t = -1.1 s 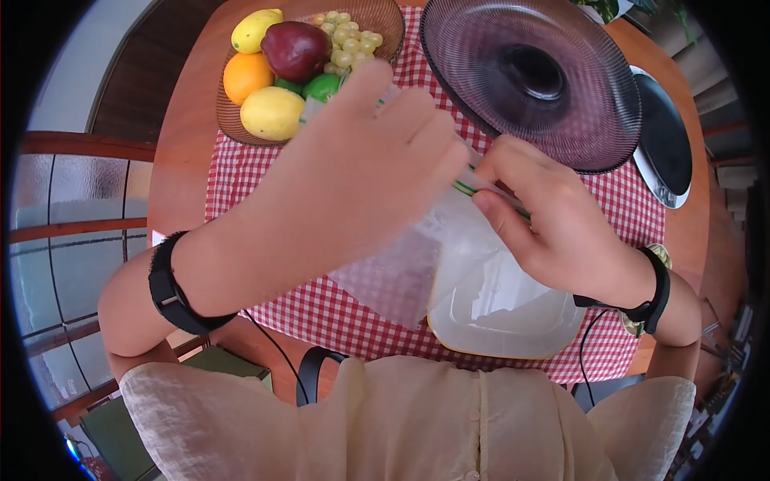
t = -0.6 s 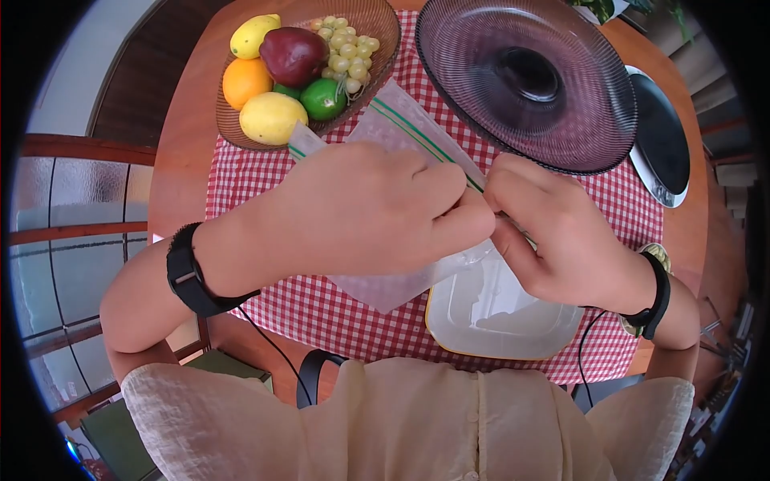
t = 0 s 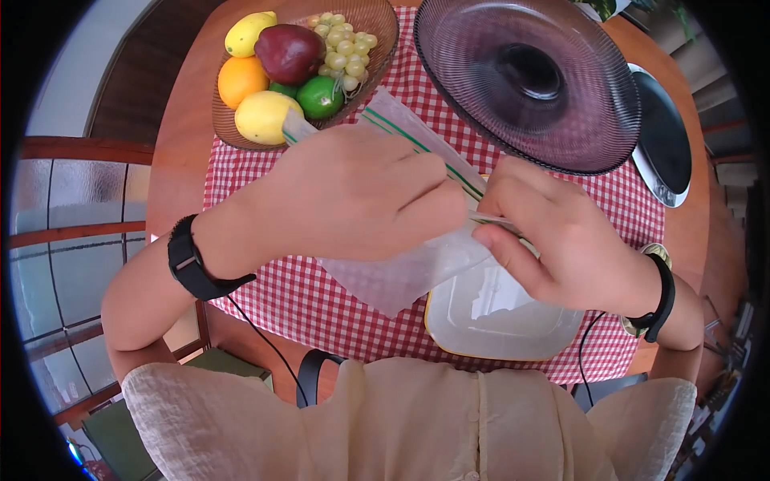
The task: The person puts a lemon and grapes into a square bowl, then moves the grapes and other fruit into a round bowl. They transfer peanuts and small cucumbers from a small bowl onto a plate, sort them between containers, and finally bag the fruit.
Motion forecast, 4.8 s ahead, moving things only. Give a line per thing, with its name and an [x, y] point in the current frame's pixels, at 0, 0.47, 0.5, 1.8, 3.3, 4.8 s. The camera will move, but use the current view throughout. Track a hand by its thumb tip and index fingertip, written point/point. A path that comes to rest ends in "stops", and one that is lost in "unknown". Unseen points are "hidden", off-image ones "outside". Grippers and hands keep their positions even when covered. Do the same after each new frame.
clear zip bag with green seal: [403, 204] [389, 234] [389, 232] [341, 200] [289, 257] hidden
clear zip bag with white label: [379, 247] [365, 246] [365, 244] [149, 261] [175, 262] [230, 247]
left hand: [417, 211]/[419, 202] [425, 166]/[449, 143] [423, 164]/[444, 145] [251, 124]/[244, 123] [229, 181]/[230, 156] [216, 276]/[238, 265]
right hand: [495, 231]/[498, 221] [493, 223]/[492, 211] [492, 224]/[489, 209] [398, 142]/[406, 144] [331, 280]/[300, 251] [284, 195]/[269, 185]

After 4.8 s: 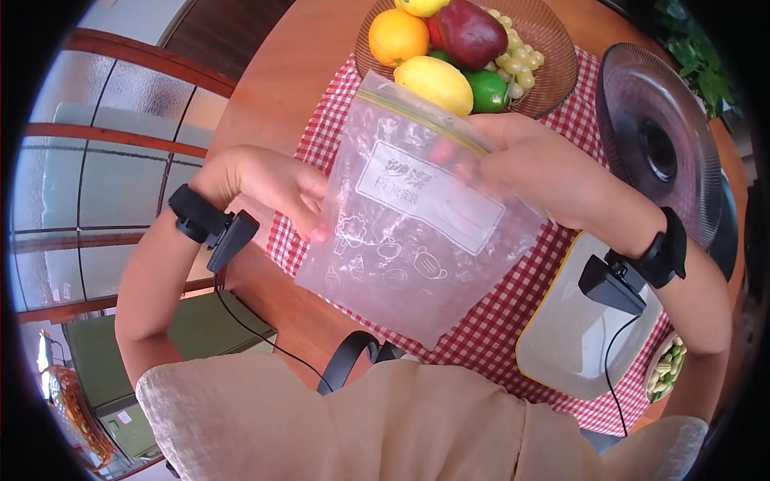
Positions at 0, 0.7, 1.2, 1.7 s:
clear zip bag with white label: [411, 216] [390, 218] [417, 211] [551, 273]
left hand: [325, 235]/[345, 229] [369, 172]/[337, 171] [372, 133]/[354, 131] [359, 121]/[340, 106]
right hand: [463, 178]/[437, 159] [471, 250]/[435, 225] [464, 211]/[460, 205] [636, 234]/[635, 213]

